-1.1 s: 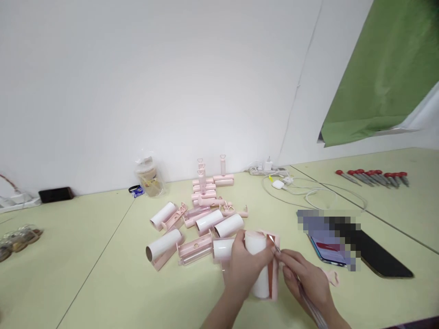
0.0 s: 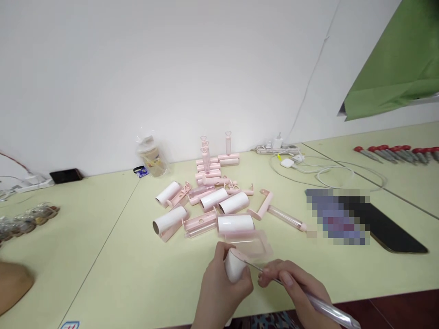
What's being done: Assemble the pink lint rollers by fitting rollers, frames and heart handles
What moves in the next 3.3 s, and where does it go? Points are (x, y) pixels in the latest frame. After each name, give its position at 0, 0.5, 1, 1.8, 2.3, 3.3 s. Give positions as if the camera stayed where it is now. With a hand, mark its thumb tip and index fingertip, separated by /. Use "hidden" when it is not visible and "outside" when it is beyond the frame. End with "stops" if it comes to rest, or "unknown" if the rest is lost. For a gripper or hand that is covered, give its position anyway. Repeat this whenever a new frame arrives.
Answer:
white lint roll: (235, 266) (241, 266) (244, 265) (244, 255) (241, 253) (257, 235)
clear-handled metal tool: (307, 297) (313, 296) (308, 291) (315, 281) (318, 270) (343, 231)
round pink end cap: (238, 255) (244, 255) (246, 256) (246, 245) (259, 239) hidden
left hand: (244, 271)/(238, 255) (248, 273)/(241, 254) (249, 270)/(241, 253) (251, 261)/(245, 243) (247, 261)/(240, 239) (266, 246)/(263, 221)
right hand: (279, 271)/(264, 281) (286, 272)/(273, 284) (280, 264)/(268, 274) (292, 255)/(277, 271) (293, 247)/(302, 267) (325, 223)/(320, 219)

